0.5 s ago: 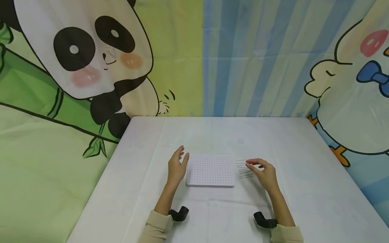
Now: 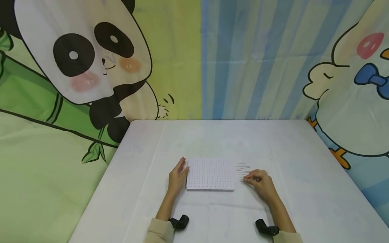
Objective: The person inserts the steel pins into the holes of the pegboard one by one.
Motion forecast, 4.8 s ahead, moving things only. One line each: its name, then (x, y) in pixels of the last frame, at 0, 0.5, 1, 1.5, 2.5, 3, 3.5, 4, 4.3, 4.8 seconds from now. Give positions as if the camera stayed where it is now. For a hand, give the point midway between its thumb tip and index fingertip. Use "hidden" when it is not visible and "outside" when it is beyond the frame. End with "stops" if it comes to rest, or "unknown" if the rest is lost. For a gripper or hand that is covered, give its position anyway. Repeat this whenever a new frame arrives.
thin steel pin: (244, 181) (245, 181) (245, 181) (241, 173) (210, 185) stops
right hand: (244, 180) (243, 182) (243, 182) (238, 171) (210, 183) (208, 185) (223, 178) (242, 179) stops

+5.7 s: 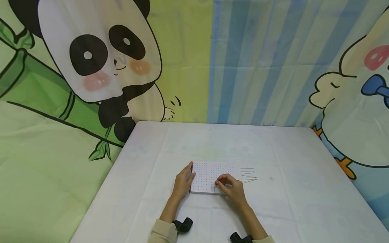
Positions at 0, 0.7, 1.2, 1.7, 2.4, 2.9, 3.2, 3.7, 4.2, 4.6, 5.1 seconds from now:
thin steel pin: (250, 181) (250, 181) (250, 181) (249, 181) (248, 181) (248, 181) (245, 179) (221, 182) (215, 182) stops
right hand: (217, 182) (213, 185) (213, 185) (234, 179) (247, 182) (247, 183) (243, 180) (223, 177) (216, 180) (214, 182) (213, 183)

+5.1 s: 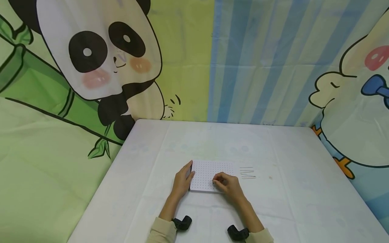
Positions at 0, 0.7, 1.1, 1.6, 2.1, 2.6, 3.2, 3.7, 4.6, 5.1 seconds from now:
thin steel pin: (249, 178) (249, 178) (249, 178) (247, 179) (246, 179) (246, 179) (245, 174) (229, 177) (214, 179) (213, 179)
right hand: (213, 182) (226, 177) (246, 175) (246, 179) (245, 180) (245, 180) (244, 175) (230, 173) (215, 177) (213, 178)

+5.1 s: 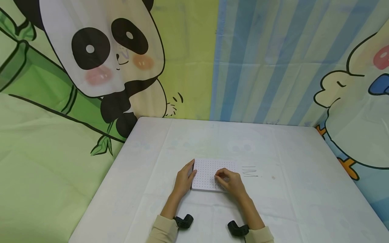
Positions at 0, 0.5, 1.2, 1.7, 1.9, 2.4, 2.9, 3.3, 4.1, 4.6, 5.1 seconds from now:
thin steel pin: (251, 176) (251, 176) (250, 176) (250, 176) (249, 176) (249, 176) (250, 176) (245, 172) (217, 175) stops
right hand: (215, 177) (215, 178) (241, 172) (249, 177) (249, 177) (249, 178) (249, 178) (242, 173) (218, 173) (215, 174) (214, 175)

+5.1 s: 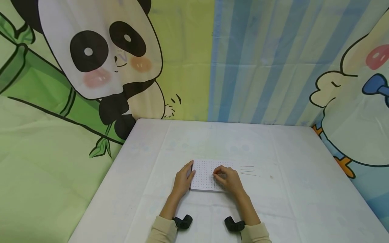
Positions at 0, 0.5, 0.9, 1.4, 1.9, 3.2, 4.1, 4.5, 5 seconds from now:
thin steel pin: (249, 174) (249, 174) (248, 174) (247, 174) (246, 174) (219, 173) (214, 173) stops
right hand: (213, 175) (217, 176) (240, 170) (246, 174) (246, 175) (219, 170) (214, 171) stops

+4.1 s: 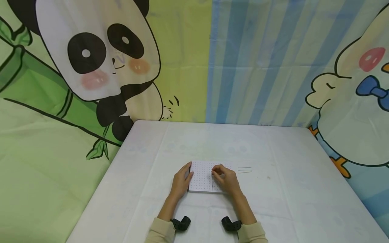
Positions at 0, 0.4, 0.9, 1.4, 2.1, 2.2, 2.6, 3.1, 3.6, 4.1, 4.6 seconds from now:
thin steel pin: (245, 172) (245, 172) (245, 172) (245, 172) (245, 172) (245, 172) (242, 173) (243, 173) (241, 168) (231, 169) (215, 170)
right hand: (211, 172) (211, 173) (211, 174) (213, 174) (238, 172) (240, 172) (242, 173) (242, 173) (241, 170) (231, 166) (215, 167)

